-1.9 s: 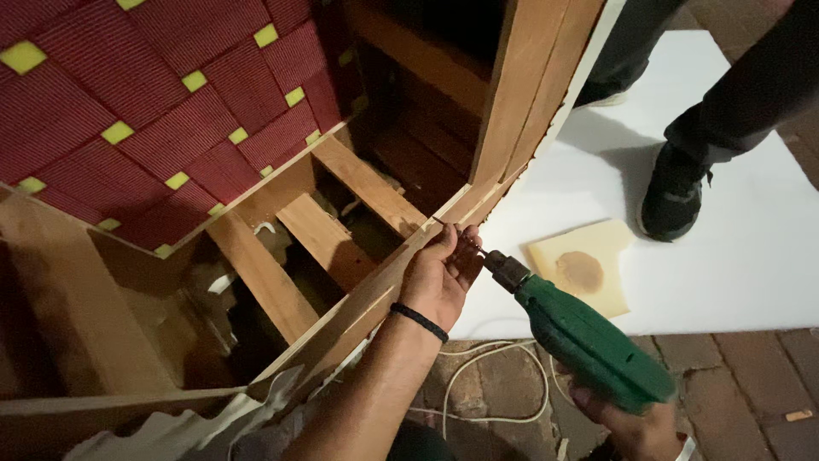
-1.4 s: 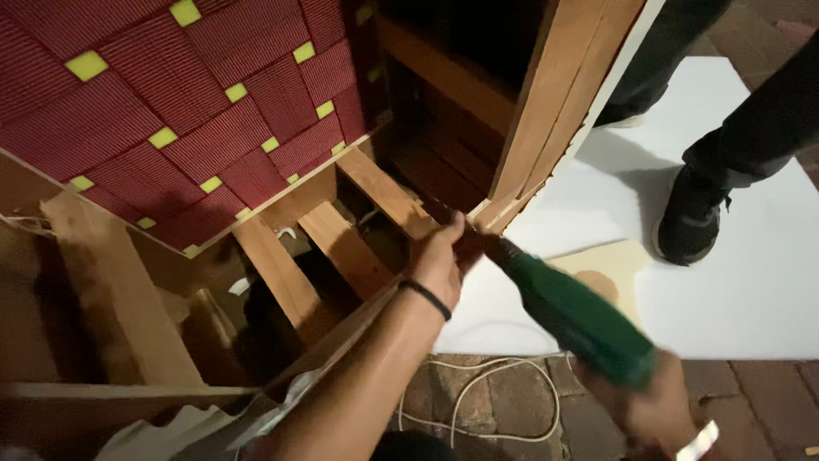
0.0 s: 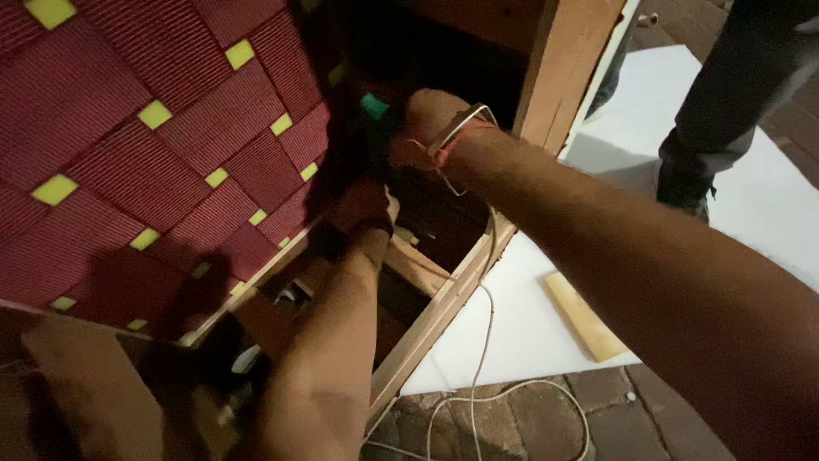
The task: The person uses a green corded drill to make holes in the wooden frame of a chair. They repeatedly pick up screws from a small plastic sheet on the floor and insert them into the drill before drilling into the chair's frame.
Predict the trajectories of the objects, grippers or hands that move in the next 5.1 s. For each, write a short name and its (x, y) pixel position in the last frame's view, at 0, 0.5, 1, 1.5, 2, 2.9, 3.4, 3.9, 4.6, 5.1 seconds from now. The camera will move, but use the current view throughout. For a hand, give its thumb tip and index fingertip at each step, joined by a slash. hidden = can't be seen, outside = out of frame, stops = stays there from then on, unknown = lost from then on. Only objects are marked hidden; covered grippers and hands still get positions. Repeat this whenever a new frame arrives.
green corded drill: (376, 125) (378, 126) (376, 125) (374, 126) (374, 125) (373, 127) (372, 136) (373, 142) (397, 164) (395, 215)
left hand: (364, 179)/(351, 183) (366, 173)/(348, 180) (367, 166)/(345, 178) (367, 161)/(341, 175) (342, 94)/(348, 103) (368, 76)/(374, 86) (369, 103)/(360, 117) (367, 106)/(356, 112) (383, 287)/(330, 255) (376, 429)/(336, 362)
right hand: (395, 152)/(416, 148) (402, 151)/(419, 156) (408, 150)/(425, 154) (389, 138)/(395, 151) (389, 137)/(396, 149) (369, 133)/(376, 139) (374, 143)/(382, 146) (378, 150)/(386, 148) (416, 200)/(424, 191) (391, 259)/(396, 244)

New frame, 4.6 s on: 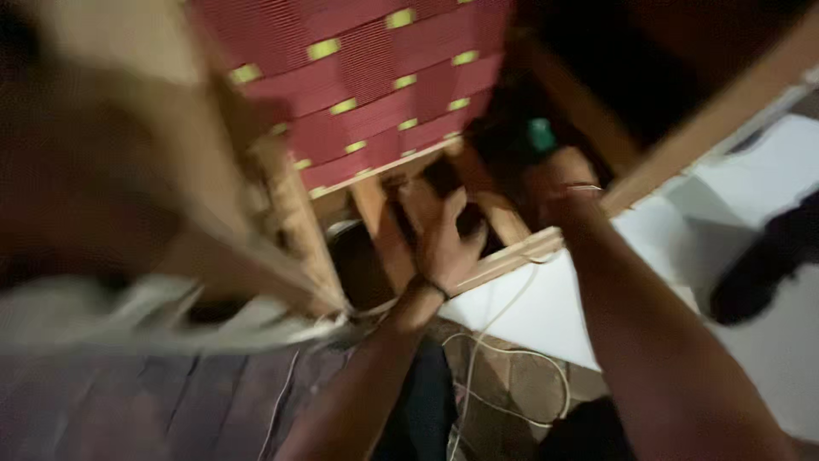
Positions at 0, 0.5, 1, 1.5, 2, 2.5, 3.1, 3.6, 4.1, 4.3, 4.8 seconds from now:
green corded drill: (532, 138) (528, 174) (508, 329) outside hidden outside outside outside outside outside outside
black screw: hidden hidden hidden hidden hidden hidden hidden hidden hidden (620, 414) (614, 365)
left hand: (489, 221)/(459, 183) (432, 315)/(424, 259) (422, 328)/(418, 312) (553, 402)/(555, 349) (792, 421)/outside outside (625, 422)/(627, 431) (615, 443)/(614, 442) (633, 455)/(627, 449) (621, 419)/(633, 405) (601, 312)/(601, 308)
right hand: (533, 173)/(542, 169) (508, 204)/(514, 196) (488, 385)/(510, 347) outside outside outside outside outside outside outside outside

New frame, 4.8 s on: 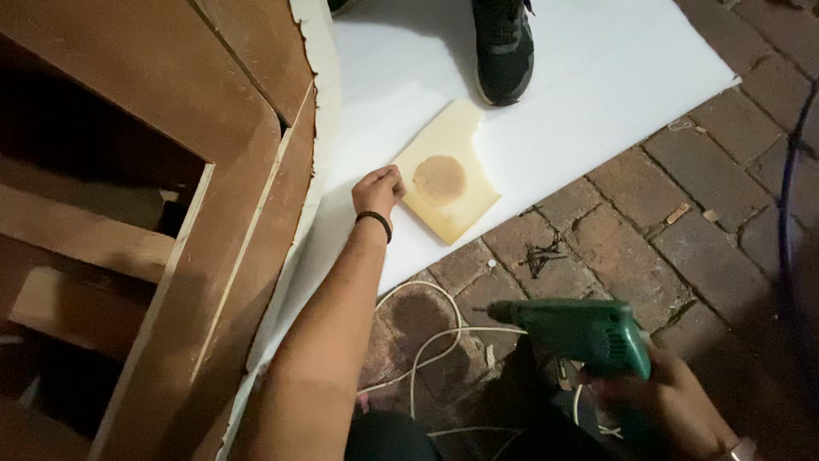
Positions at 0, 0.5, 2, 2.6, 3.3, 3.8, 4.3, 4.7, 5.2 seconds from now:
green corded drill: (576, 333) (583, 342) (559, 255) (553, 256) (511, 211) (399, 190) outside outside outside
black screw: (442, 206) (415, 174) (415, 179) (415, 179) (316, 160) (235, 164) hidden hidden hidden
left hand: (397, 171)/(397, 167) (402, 172)/(403, 167) (404, 183)/(405, 182) (403, 186)/(406, 185) (326, 159)/(337, 162) (244, 166)/(255, 166) (150, 122)/(147, 123) (81, 123)/(48, 136) (69, 112)/(41, 132)
right hand: (603, 385)/(603, 352) (604, 389)/(603, 354) (574, 309)/(568, 283) (569, 308)/(563, 280) (526, 280)/(516, 236) (434, 259)/(427, 197) (43, 131)/(106, 126) outside (16, 60)/outside

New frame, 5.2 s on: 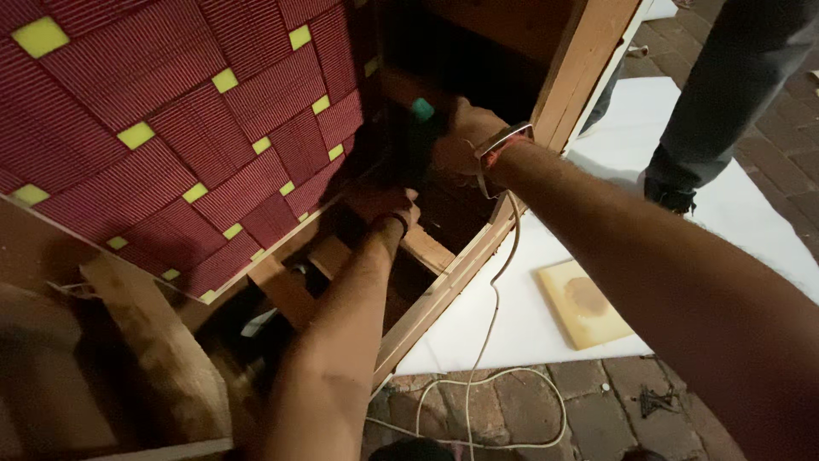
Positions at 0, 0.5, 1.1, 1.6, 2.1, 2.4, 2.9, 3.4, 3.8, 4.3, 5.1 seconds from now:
green corded drill: (416, 134) (422, 137) (435, 145) (440, 220) (512, 227) (523, 214) (469, 192) (475, 190) (461, 189) (441, 165) (443, 167)
left hand: (394, 168)/(362, 170) (412, 106)/(393, 107) (449, 107)/(449, 121) (429, 190)/(424, 179) (413, 194)/(430, 176) (408, 185)/(402, 177) (403, 178)/(391, 173) (408, 175)/(395, 171) (391, 172)/(372, 168) (383, 148)/(377, 135) (442, 139)/(431, 147)
right hand: (441, 149)/(466, 114) (439, 173)/(450, 177) (455, 165)/(462, 161) (452, 235)/(456, 219) (519, 270)/(534, 205) (524, 250)/(539, 196) (480, 226)/(496, 175) (479, 226)/(502, 180) (473, 222)/(497, 171) (460, 197)/(485, 156) (463, 195)/(463, 146)

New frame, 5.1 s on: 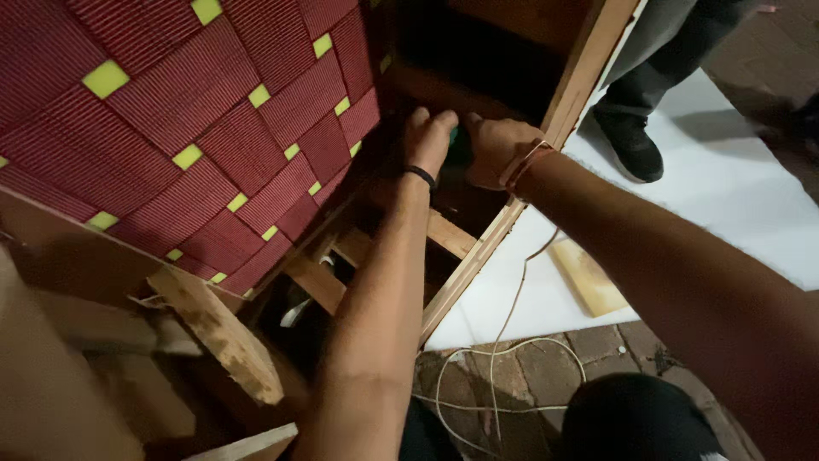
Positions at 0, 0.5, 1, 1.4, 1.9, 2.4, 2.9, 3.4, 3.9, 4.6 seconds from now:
green corded drill: (454, 143) (457, 158) (448, 163) (454, 172) (513, 205) outside outside (784, 418) (765, 418) (702, 346)
black screw: hidden hidden hidden hidden hidden hidden hidden (579, 299) (570, 297) (546, 264)
left hand: (451, 116)/(440, 125) (449, 128)/(438, 129) (445, 138)/(433, 144) (458, 139)/(444, 137) (462, 229)/(437, 206) (588, 346)/(585, 341) (631, 375)/(624, 374) (576, 307)/(571, 307) (567, 303)/(560, 303) (553, 275)/(558, 274)
right hand: (477, 170)/(473, 122) (476, 176)/(469, 127) (461, 187)/(465, 145) (465, 184)/(473, 149) (525, 228)/(528, 178) outside outside (776, 444)/(769, 422) (758, 449)/(756, 432) (700, 382)/(699, 359)

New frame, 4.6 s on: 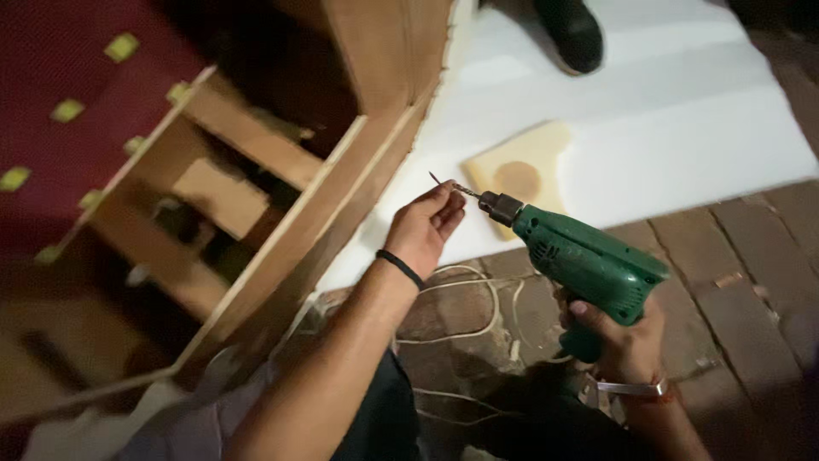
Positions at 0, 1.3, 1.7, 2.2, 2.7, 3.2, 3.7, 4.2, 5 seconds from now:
green corded drill: (586, 262) (172, 109) (144, 101) (178, 97) (185, 108) (199, 126) (212, 119) (208, 127) (636, 267)
left hand: (443, 191)/(452, 189) (260, 166)/(257, 155) (219, 162)/(235, 154) (97, 33)/(131, 57) (132, 63)/(160, 85) (153, 82)/(182, 108) (169, 83)/(194, 107) (182, 91)/(201, 120) (442, 197)/(439, 186)
right hand: (575, 304)/(584, 276) (211, 144)/(202, 91) (204, 115)/(206, 90) (233, 108)/(237, 87) (218, 137)/(209, 98) (222, 140)/(221, 106) (225, 134)/(209, 104) (219, 138)/(209, 106) (635, 314)/(644, 279)

